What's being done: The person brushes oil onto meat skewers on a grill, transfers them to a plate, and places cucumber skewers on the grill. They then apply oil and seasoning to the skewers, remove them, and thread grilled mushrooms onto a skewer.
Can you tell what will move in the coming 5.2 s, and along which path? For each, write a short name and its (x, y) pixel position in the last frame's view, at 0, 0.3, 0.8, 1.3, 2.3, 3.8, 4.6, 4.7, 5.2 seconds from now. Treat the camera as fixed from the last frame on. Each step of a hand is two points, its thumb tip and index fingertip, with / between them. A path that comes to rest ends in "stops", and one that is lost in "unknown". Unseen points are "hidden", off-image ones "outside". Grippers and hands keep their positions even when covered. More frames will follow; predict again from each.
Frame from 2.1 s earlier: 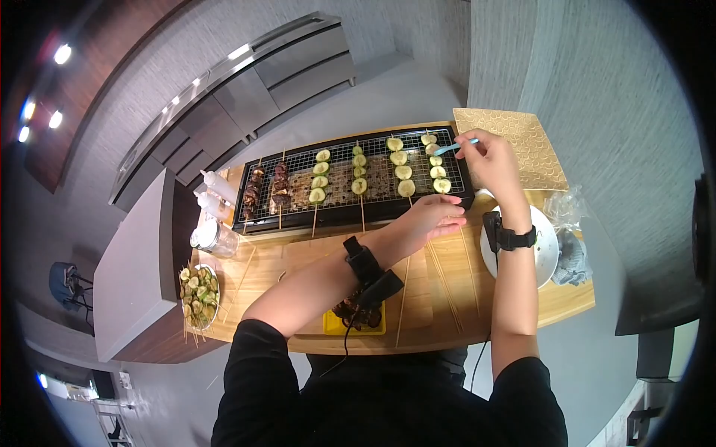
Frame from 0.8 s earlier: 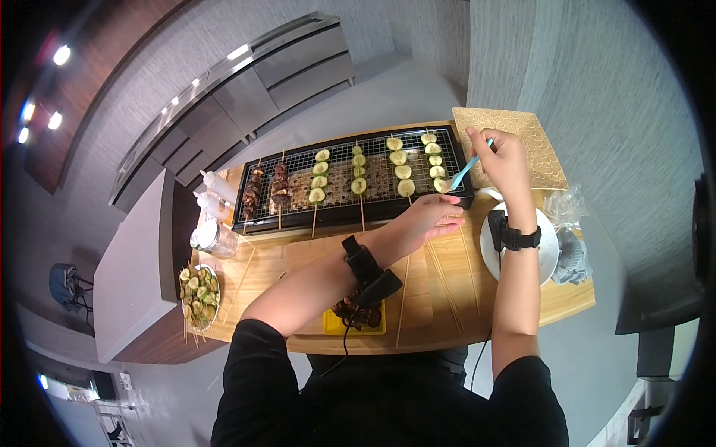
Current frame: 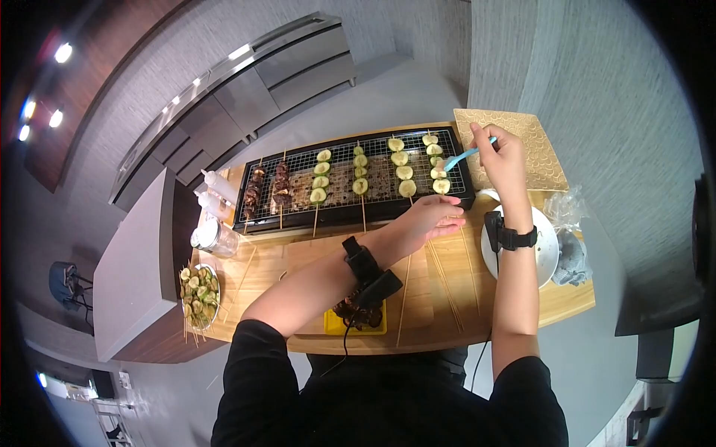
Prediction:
blue basting brush: (463, 155) (459, 149) (462, 144) (452, 138) (437, 133) (456, 254) (449, 258) stops
left hand: (452, 202)/(458, 203) (452, 203)/(458, 204) (454, 204)/(460, 203) (457, 206)/(462, 208) (344, 238)/(356, 243) (301, 240)/(297, 260) (301, 241)/(299, 259) (300, 243)/(298, 261) (307, 249)/(308, 264)
right hand: (472, 127)/(474, 147) (468, 129)/(468, 142) (474, 127)/(475, 137) (463, 139)/(460, 137) (456, 134)/(451, 129) (474, 277)/(477, 264) (474, 301)/(481, 297) (477, 299)/(483, 298) (473, 319)/(480, 319)

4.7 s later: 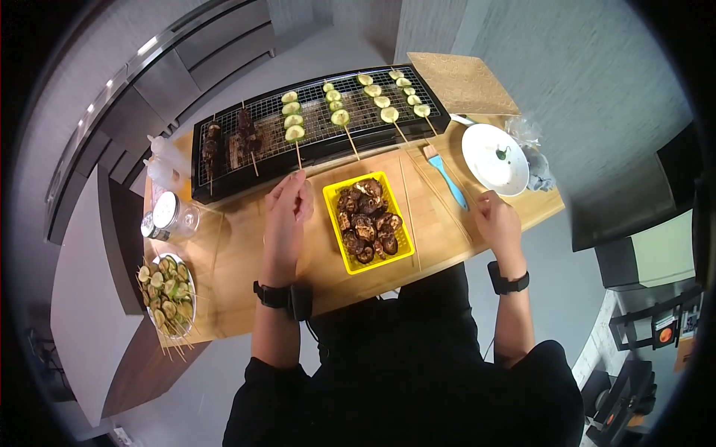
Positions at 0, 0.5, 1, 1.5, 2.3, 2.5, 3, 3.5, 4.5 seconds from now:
bamboo skewer: hidden (467, 180) (447, 173) (426, 157) (352, 115) (352, 121) (345, 164) (347, 161) (338, 168)
grilled mushroom: hidden hidden (351, 196) (331, 170) (304, 155) (300, 150) (278, 156) (284, 152) (272, 148)
left hand: (300, 174)/(301, 196) (312, 177)/(314, 195) (350, 202)/(354, 191) (330, 171)/(329, 160) (309, 163)/(300, 143) (291, 156)/(298, 144) (262, 158)/(283, 153) (267, 161)/(277, 156) (264, 159)/(264, 154)
right hand: (477, 208)/(481, 206) (479, 226)/(485, 225) (436, 233)/(440, 227) (430, 211)/(427, 201) (384, 141)/(379, 147) (387, 146)/(382, 151) (391, 174)/(381, 175) (390, 173)/(380, 172) (380, 180)/(371, 179)

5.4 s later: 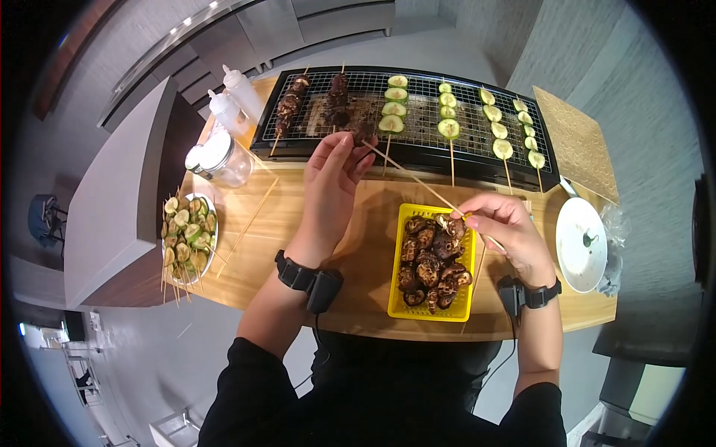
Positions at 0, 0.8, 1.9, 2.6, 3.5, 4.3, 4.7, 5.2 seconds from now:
bamboo skewer: (433, 192) (434, 184) (419, 185) (403, 200) (466, 122) (471, 116) (471, 122) (457, 151)
grilled mushroom: (364, 136) (364, 136) (422, 184) (444, 211) (495, 174) (502, 169) (504, 174) (497, 185)
grilled mushroom: hidden hidden hidden hidden hidden (450, 255) (453, 219) (370, 133)
left hand: (344, 142)/(349, 135) (347, 140)/(359, 120) (420, 205)/(424, 174) (437, 226)/(443, 194) (448, 259)/(454, 231) (451, 265)/(459, 248) (453, 228)/(457, 207) (368, 139)/(359, 117)
right hand: (468, 221)/(458, 214) (476, 212)/(463, 209) (476, 212)/(467, 212) (470, 218)/(458, 218) (512, 182)/(501, 187) (519, 175)/(510, 183) (519, 178)/(511, 184) (509, 184)/(506, 195)

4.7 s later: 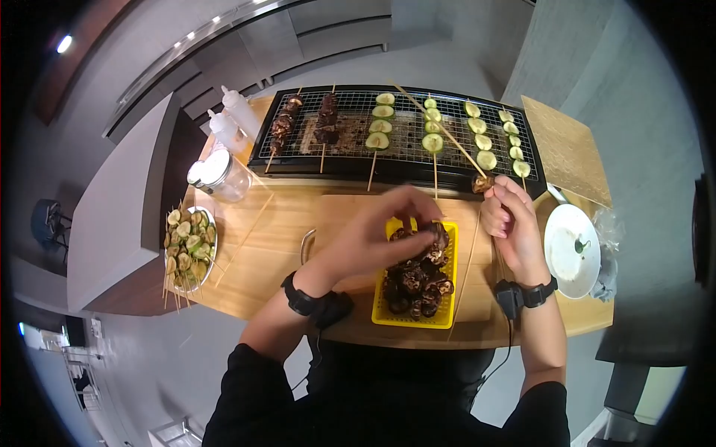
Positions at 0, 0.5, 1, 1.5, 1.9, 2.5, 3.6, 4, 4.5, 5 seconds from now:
bamboo skewer: (449, 135) (436, 165) (421, 174) (418, 174) (408, 172) (407, 172) (410, 179) (410, 182) (412, 180) (414, 178)
grilled mushroom: (482, 184) (476, 195) (468, 200) (462, 199) (449, 205) (448, 204) (460, 213) stops
grilled mushroom: (430, 229) (353, 151) (346, 148) (369, 153) (395, 170) (376, 154) (339, 141) (342, 141) (348, 144) (387, 158)
left hand: (430, 238)/(433, 217) (351, 156)/(343, 136) (353, 158)/(341, 136) (372, 169)/(365, 142) (394, 187)/(401, 156) (373, 170)/(369, 141) (329, 151)/(329, 139) (336, 152)/(335, 141) (343, 154)/(340, 141) (387, 180)/(385, 157)
right hand: (497, 187)/(490, 193) (488, 194)/(485, 205) (479, 199)/(478, 210) (473, 201)/(470, 208) (464, 212)/(458, 216) (463, 213)/(458, 217) (470, 222)/(476, 228) (469, 223)/(475, 229) (469, 221)/(475, 227) (466, 219)/(466, 224)

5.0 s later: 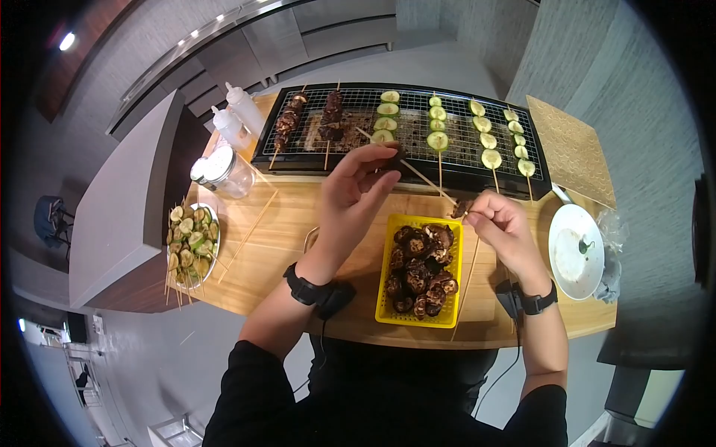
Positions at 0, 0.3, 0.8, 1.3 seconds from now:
bamboo skewer: (420, 175) (421, 168) (422, 163) (418, 161)
grilled mushroom: (461, 208) (463, 203) (465, 194) (463, 195)
grilled mushroom: (393, 155) (397, 153) (399, 149) (432, 170)
left hand: (392, 177)/(391, 154) (399, 179)/(396, 146) (401, 181)/(397, 143) (422, 208)/(431, 181)
right hand: (471, 218)/(471, 222) (472, 212)/(471, 217) (474, 203)/(472, 208) (473, 205)/(469, 209)

